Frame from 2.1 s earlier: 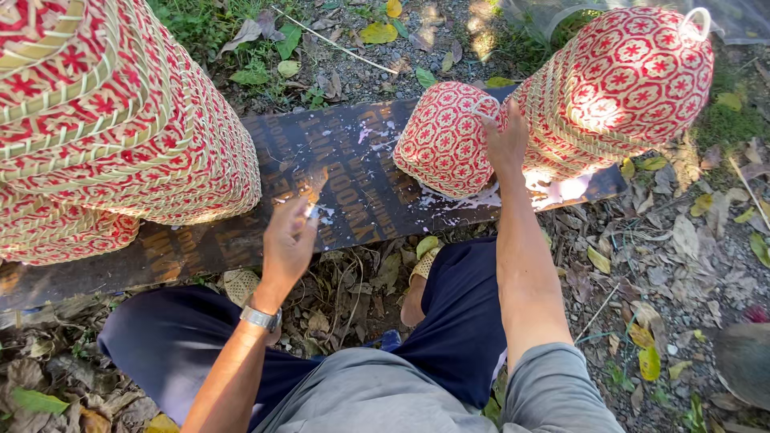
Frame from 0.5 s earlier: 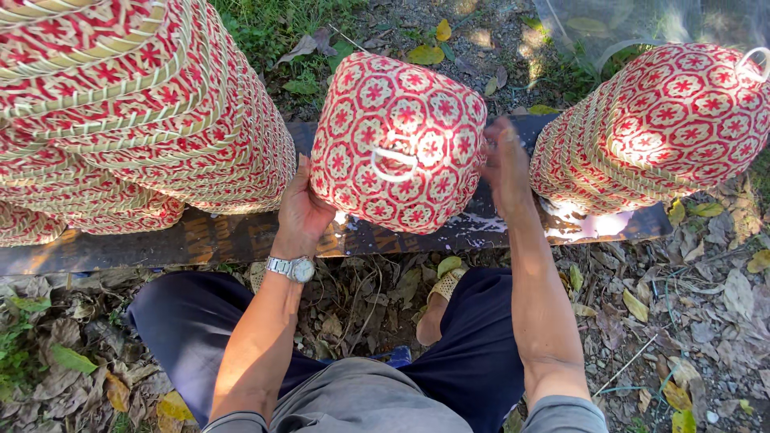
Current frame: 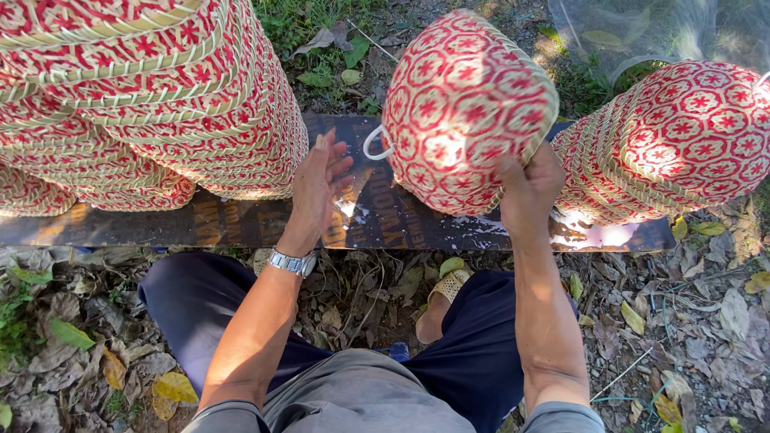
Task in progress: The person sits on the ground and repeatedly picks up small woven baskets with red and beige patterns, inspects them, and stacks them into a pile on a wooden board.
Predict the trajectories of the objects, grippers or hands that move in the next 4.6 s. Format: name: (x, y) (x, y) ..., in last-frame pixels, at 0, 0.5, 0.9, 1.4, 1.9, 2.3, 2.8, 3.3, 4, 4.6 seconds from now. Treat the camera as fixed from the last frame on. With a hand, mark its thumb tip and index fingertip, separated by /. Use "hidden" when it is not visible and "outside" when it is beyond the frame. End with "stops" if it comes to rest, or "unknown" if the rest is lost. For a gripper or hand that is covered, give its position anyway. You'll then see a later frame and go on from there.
red and beige woven basket with white loop: (469, 114) (424, 138) (435, 151) (436, 153) (433, 159) (432, 164) (448, 148) (411, 159) (390, 141) (402, 135)
left hand: (320, 143)/(330, 134) (362, 153)/(348, 100) (365, 183)/(346, 125) (361, 186)/(343, 129) (359, 185)/(341, 131) (363, 175)/(342, 130) (371, 208)/(339, 159) (330, 169)/(351, 156) (328, 179)/(342, 189) (311, 166)/(328, 152)
right hand: (494, 162)/(498, 143) (401, 237)/(391, 214) (406, 170)/(386, 140) (408, 165)/(394, 130) (424, 146)/(417, 125) (414, 149)/(410, 126) (518, 177)/(500, 148) (505, 179)/(495, 161) (459, 195)/(494, 154) (489, 181)/(514, 144)

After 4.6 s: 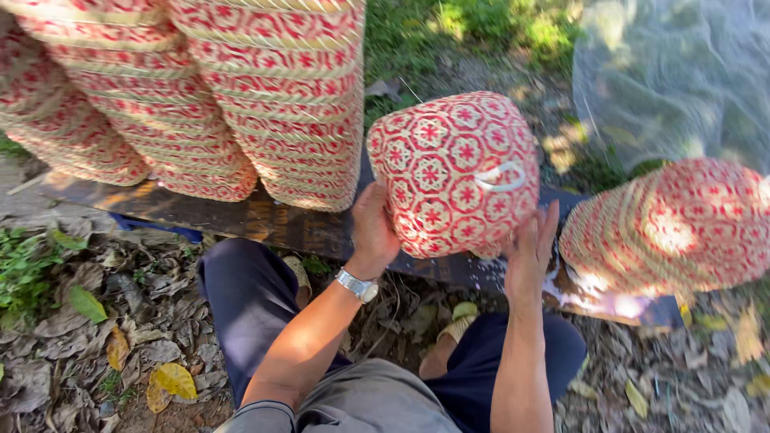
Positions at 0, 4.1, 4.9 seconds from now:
left hand: (377, 183)/(392, 175) (244, 55)/(195, 6) (436, 267)/(428, 253)
right hand: (528, 220)/(551, 195) (511, 160)/(527, 144) (507, 200)/(515, 202)

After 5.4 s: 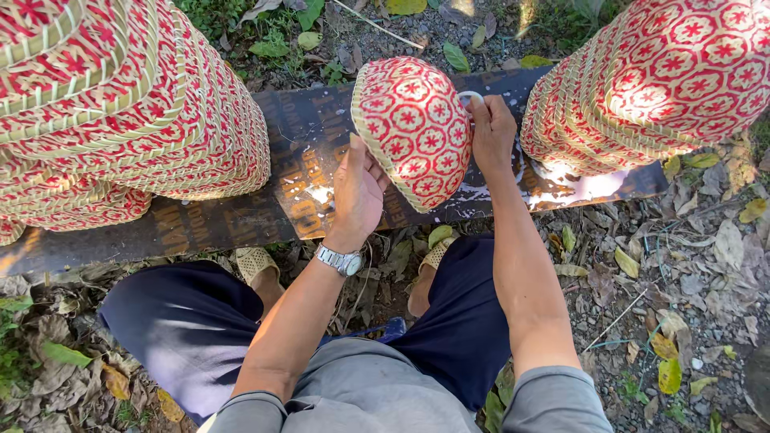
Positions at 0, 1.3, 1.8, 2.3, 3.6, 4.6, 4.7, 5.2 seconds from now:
red and beige woven basket with white loop: (413, 130) (375, 142) (360, 144) (373, 133) (369, 152) (348, 147) (346, 139) (374, 144)
left hand: (352, 143)/(378, 132) (307, 140)/(341, 122) (286, 145)/(316, 129) (281, 127)/(324, 115) (324, 145)/(323, 96) (292, 156)/(273, 112) (294, 158)/(266, 120) (308, 141)/(310, 107)
right hand: (476, 98)/(476, 112) (450, 124)/(446, 114) (455, 129)/(448, 101) (468, 117)/(437, 107) (359, 196)/(362, 164) (391, 149)/(400, 130) (406, 150)/(430, 125) (447, 119)/(455, 104)

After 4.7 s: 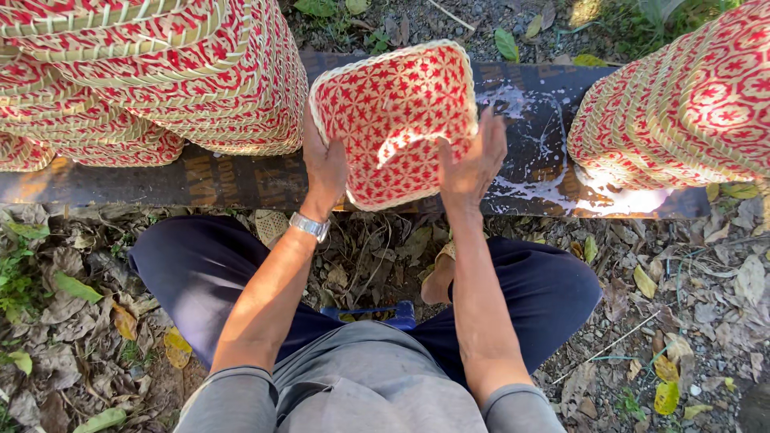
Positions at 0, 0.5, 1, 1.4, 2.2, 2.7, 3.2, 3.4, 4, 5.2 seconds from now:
red and beige woven basket with white loop: (393, 124) (430, 133) (462, 119) (444, 120) (443, 147) (430, 145) (421, 135) (430, 139) (420, 137) (376, 99)
left hand: (336, 136)/(314, 91) (358, 121)/(365, 85) (366, 154)/(372, 118) (360, 159)/(355, 128) (370, 185)/(361, 137) (353, 155)/(356, 122) (344, 153)/(370, 150) (359, 167)/(390, 165) (342, 180)/(359, 178) (350, 170)/(347, 156)
right hand: (452, 143)/(484, 121) (508, 119)/(519, 104) (439, 137)/(435, 103) (530, 141)/(572, 126) (435, 135)/(422, 112) (508, 145)/(529, 115) (531, 143)/(513, 125) (496, 160)/(484, 144) (431, 92)/(441, 90) (456, 90)/(466, 57)

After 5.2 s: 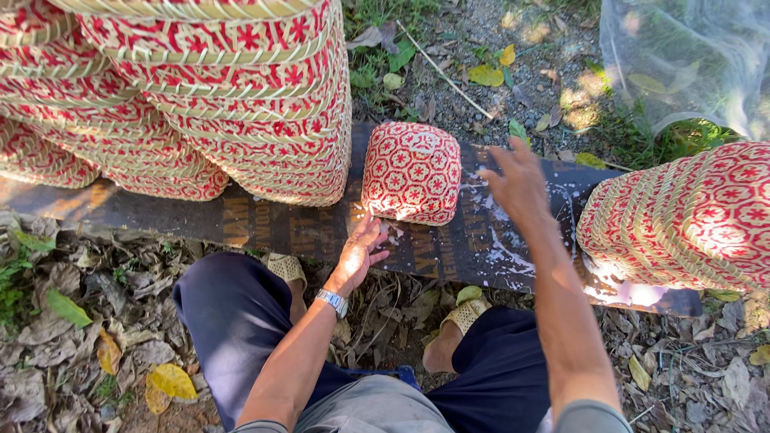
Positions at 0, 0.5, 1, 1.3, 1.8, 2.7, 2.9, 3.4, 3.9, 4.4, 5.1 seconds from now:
red and beige woven basket with white loop: (729, 214) (729, 214) (729, 214) (740, 206) (763, 209) (676, 194) (646, 189) (508, 175) (528, 188) (571, 178) (521, 211)
left hand: (373, 228)/(368, 212) (378, 245)/(384, 232) (381, 261)/(388, 248) (379, 265)/(384, 253) (387, 268)/(391, 257) (435, 253)/(440, 242) (461, 201)/(474, 195) (408, 175)/(429, 161) (413, 170)/(432, 160) (444, 156)/(442, 132) (448, 188)/(455, 128)

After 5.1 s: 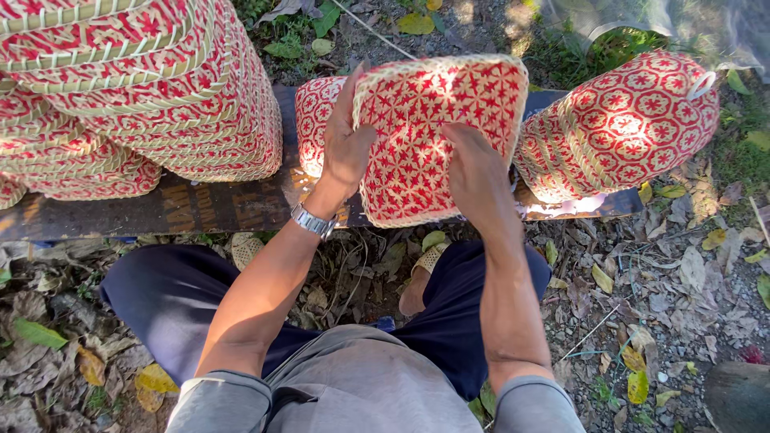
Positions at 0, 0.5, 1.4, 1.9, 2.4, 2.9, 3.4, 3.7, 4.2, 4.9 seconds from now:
red and beige woven basket with white loop: (438, 138) (445, 144) (455, 145) (449, 142) (424, 139) (425, 124) (404, 138) (417, 147) (440, 129) (356, 95)
left hand: (368, 132)/(359, 68) (375, 134)/(364, 71) (378, 148)/(367, 86) (375, 146)/(358, 84) (361, 148)/(339, 93) (361, 161)/(357, 123) (335, 153)/(356, 141) (354, 174)/(381, 165) (382, 169)/(408, 160) (314, 135)/(307, 118)
right hand: (448, 158)/(438, 128) (450, 136)/(441, 111) (435, 137)/(428, 112) (434, 147)/(424, 125) (417, 156)/(416, 134) (511, 134)/(511, 124) (513, 168)/(482, 153) (483, 175)/(473, 156) (497, 149)/(488, 131) (385, 42)/(381, 49)

